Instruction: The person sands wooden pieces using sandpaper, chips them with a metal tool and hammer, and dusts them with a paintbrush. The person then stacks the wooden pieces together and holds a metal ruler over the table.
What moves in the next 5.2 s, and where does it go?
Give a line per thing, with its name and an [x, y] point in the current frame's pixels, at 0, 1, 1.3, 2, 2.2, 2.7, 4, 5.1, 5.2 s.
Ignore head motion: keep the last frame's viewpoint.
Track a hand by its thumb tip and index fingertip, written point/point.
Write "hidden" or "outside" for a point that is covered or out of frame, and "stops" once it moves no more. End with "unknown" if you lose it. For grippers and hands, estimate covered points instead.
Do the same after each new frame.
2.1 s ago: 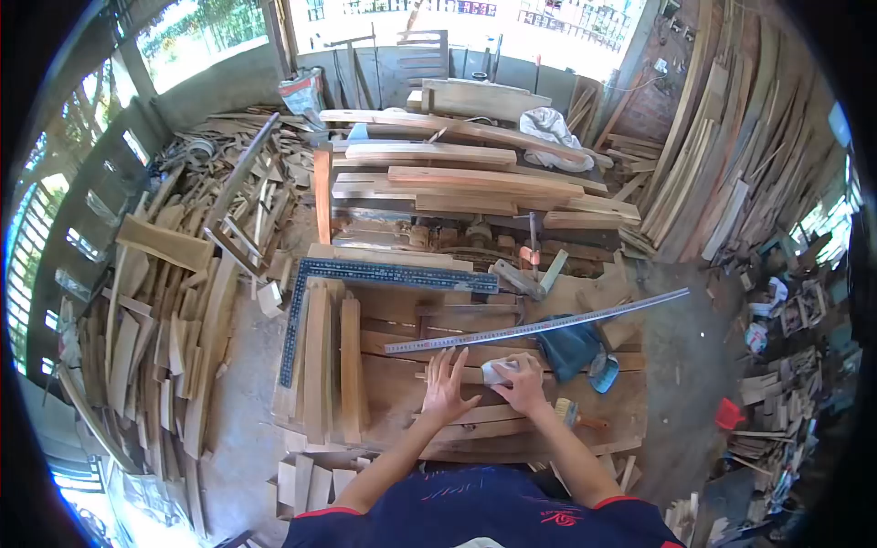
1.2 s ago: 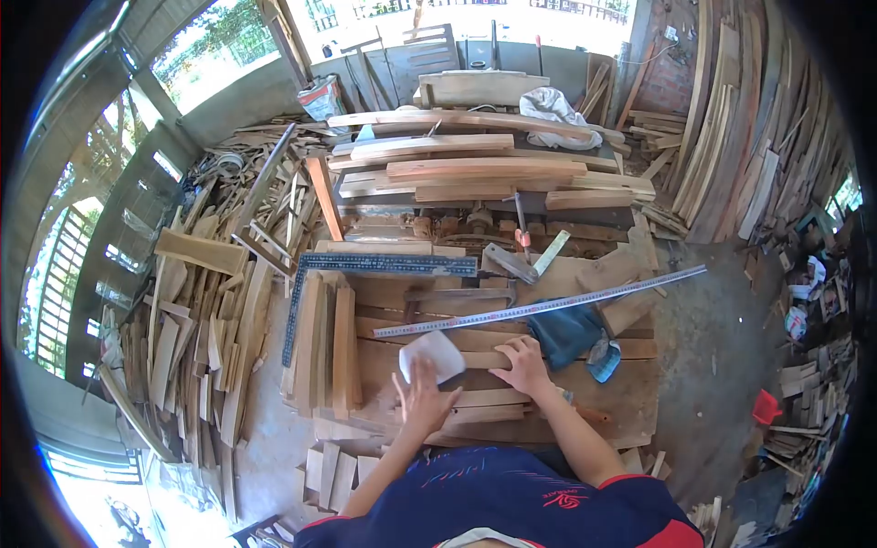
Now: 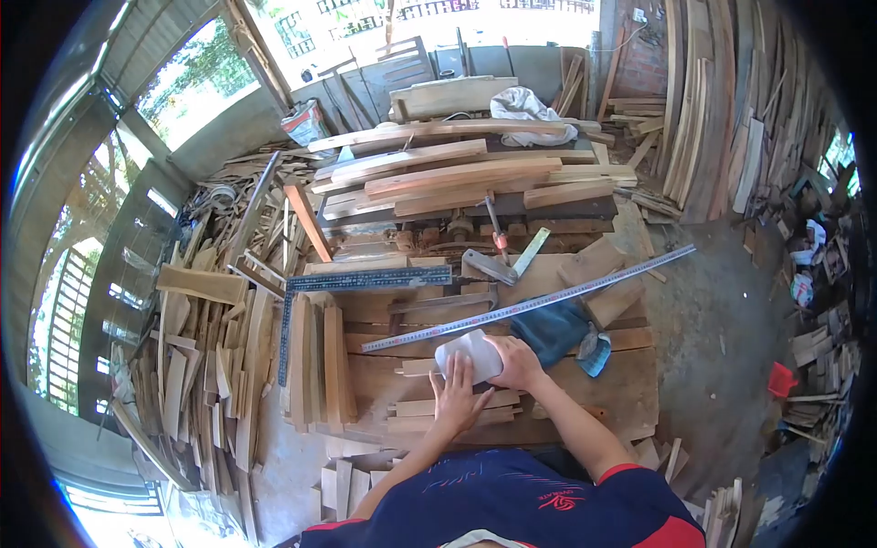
white sandpaper sheet: [469, 356] [442, 360] [469, 356] [471, 357] [470, 355] [491, 359] [485, 359] [473, 362] [475, 361]
left hand: [491, 390]/[466, 358] [466, 392]/[440, 361] [487, 390]/[466, 356] [487, 391]/[467, 357] [488, 392]/[467, 356] [484, 386]/[462, 352] unknown
right hand: [488, 376]/[487, 337] [483, 373]/[487, 337] [483, 363]/[490, 335] [495, 347]/[500, 327] [494, 349]/[500, 330] [503, 359]/[498, 347] [488, 370]/[483, 353] [479, 372]/[475, 355] [479, 373]/[474, 356]

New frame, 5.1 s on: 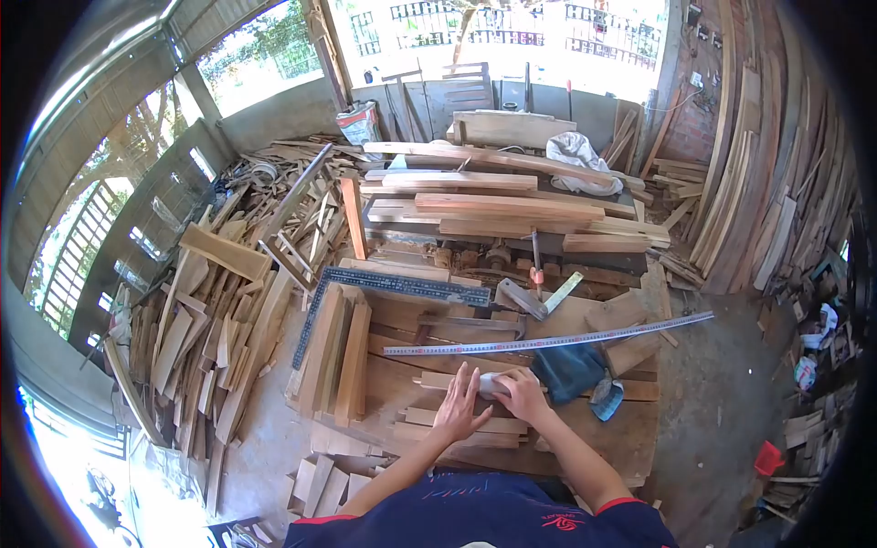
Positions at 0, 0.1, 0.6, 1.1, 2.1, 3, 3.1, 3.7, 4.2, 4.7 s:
white sandpaper sheet: [492, 385] [494, 384] [490, 385] [462, 385] [458, 376] [472, 376] [474, 377] [474, 375] [475, 375] [467, 372]
left hand: [492, 410]/[475, 368] [479, 399]/[457, 363] [446, 397]/[421, 371] [463, 412]/[450, 376] [471, 409]/[451, 375] unknown
right hand: [496, 396]/[495, 378] [495, 396]/[495, 379] [490, 395]/[489, 379] [464, 392]/[464, 373] [491, 401]/[487, 373] [487, 403]/[487, 371] [487, 404]/[488, 370] [487, 401]/[490, 369] [490, 397]/[491, 369] [491, 394]/[493, 376]

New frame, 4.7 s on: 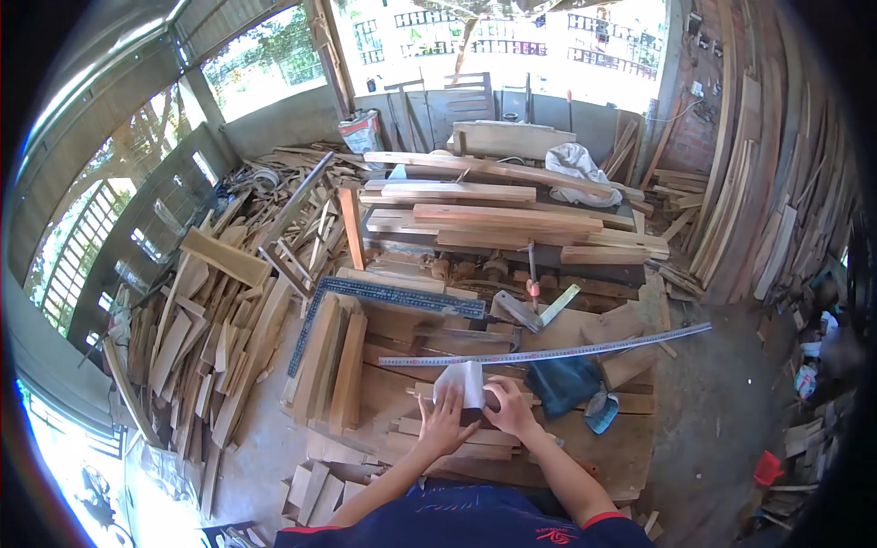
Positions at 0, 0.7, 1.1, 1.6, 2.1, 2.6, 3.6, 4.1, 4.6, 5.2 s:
right hand: [485, 405]/[486, 388] [490, 400]/[487, 387] [494, 402]/[488, 389] [492, 407]/[494, 387] [491, 409]/[496, 386] [490, 408]/[497, 380] stops

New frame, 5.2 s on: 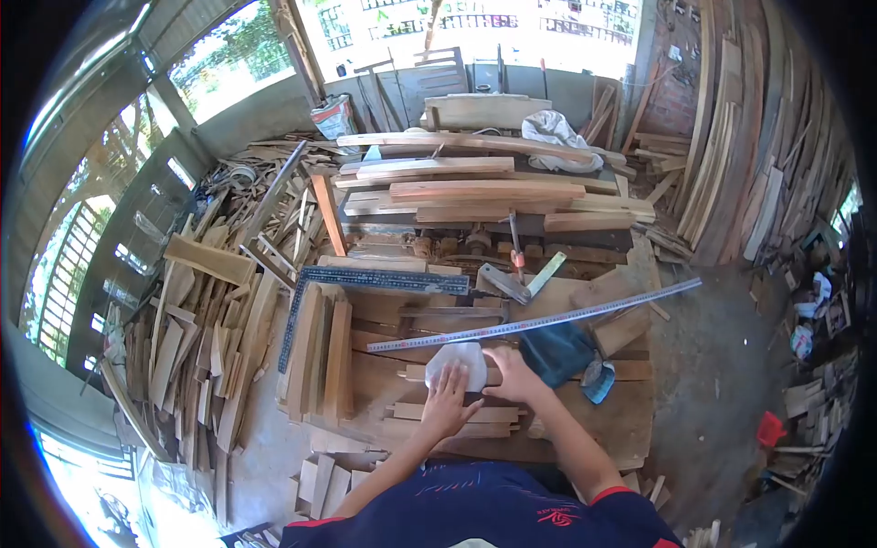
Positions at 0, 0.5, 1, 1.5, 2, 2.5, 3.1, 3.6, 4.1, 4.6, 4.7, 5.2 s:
white sandpaper sheet: [456, 367] [458, 367] [454, 368] [453, 367] [455, 369] [433, 378] [447, 371] [446, 371] [446, 370] [446, 369] [446, 371] [458, 371]
right hand: [485, 388]/[486, 350] [622, 414]/[643, 300] [529, 425]/[512, 349] [553, 425]/[526, 365] [372, 429]/[333, 388] [421, 381]/[411, 372] [478, 388]/[469, 362] [479, 382]/[471, 358] [479, 380]/[473, 358] stops

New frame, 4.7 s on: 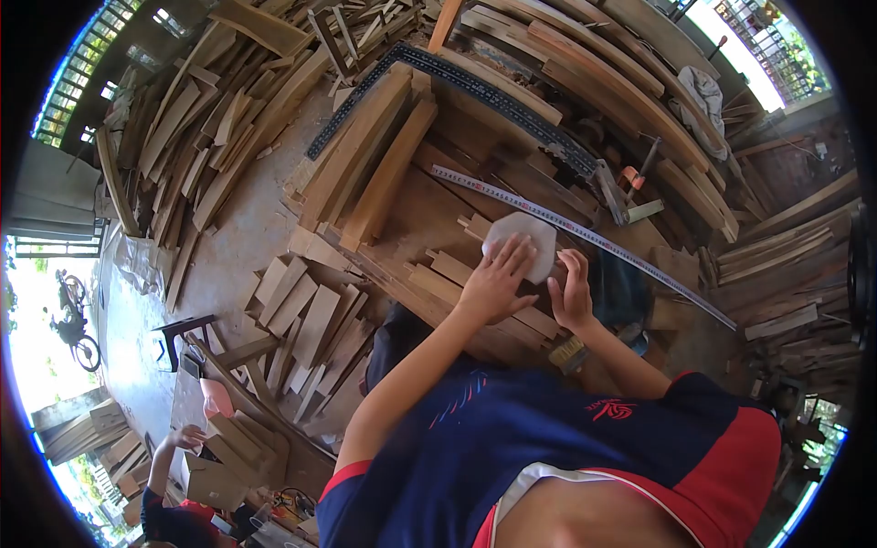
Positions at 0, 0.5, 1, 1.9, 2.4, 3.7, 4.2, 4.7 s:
white sandpaper sheet: [519, 247] [532, 255] [537, 258] [526, 245] [528, 245] [539, 258] [534, 254] [545, 256]
left hand: [535, 299]/[533, 250] [541, 308]/[539, 256] [543, 313]/[547, 264] [540, 294]/[537, 247] [543, 297]/[539, 248] [544, 310]/[548, 261] [539, 304]/[542, 255] [542, 315]/[547, 265]

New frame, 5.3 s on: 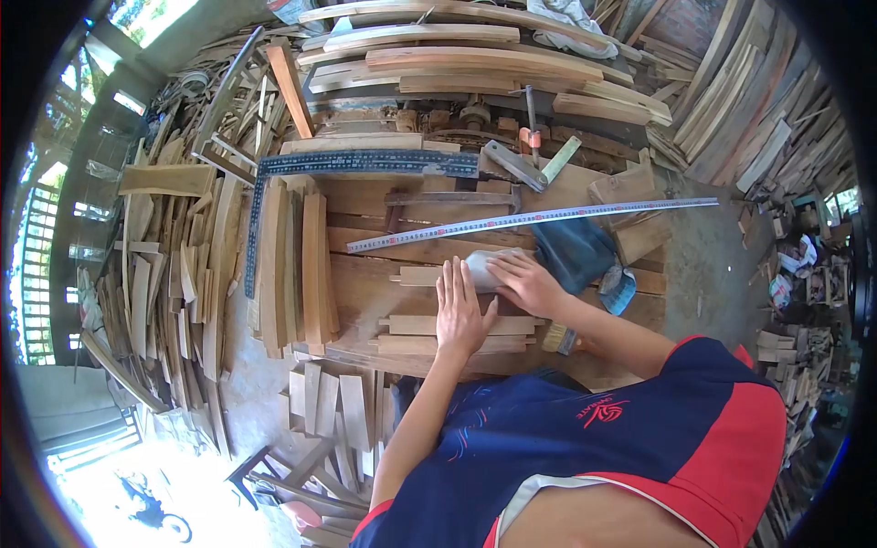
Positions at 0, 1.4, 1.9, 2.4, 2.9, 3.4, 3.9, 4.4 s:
white sandpaper sheet: [491, 270] [500, 272] [501, 273] [498, 277] [493, 275] [453, 277] [388, 296] [388, 292]
short wooden rail with tenons: [466, 277] [464, 276] [463, 276] [460, 276] [457, 276] [437, 280] [402, 295] [404, 286]
left hand: [496, 300]/[463, 260] [491, 299]/[467, 260] [168, 400]/[91, 330] [156, 501]/[158, 506] [169, 440]/[149, 435] [419, 310]/[396, 277] [384, 320]/[361, 304] [380, 326]/[359, 308]
right hand: [501, 290]/[492, 264] [514, 291]/[503, 266] [512, 291]/[503, 266] [513, 287]/[502, 266] [507, 286]/[502, 264] [472, 281]/[456, 263] [411, 294]/[391, 283] [401, 304]/[383, 288]

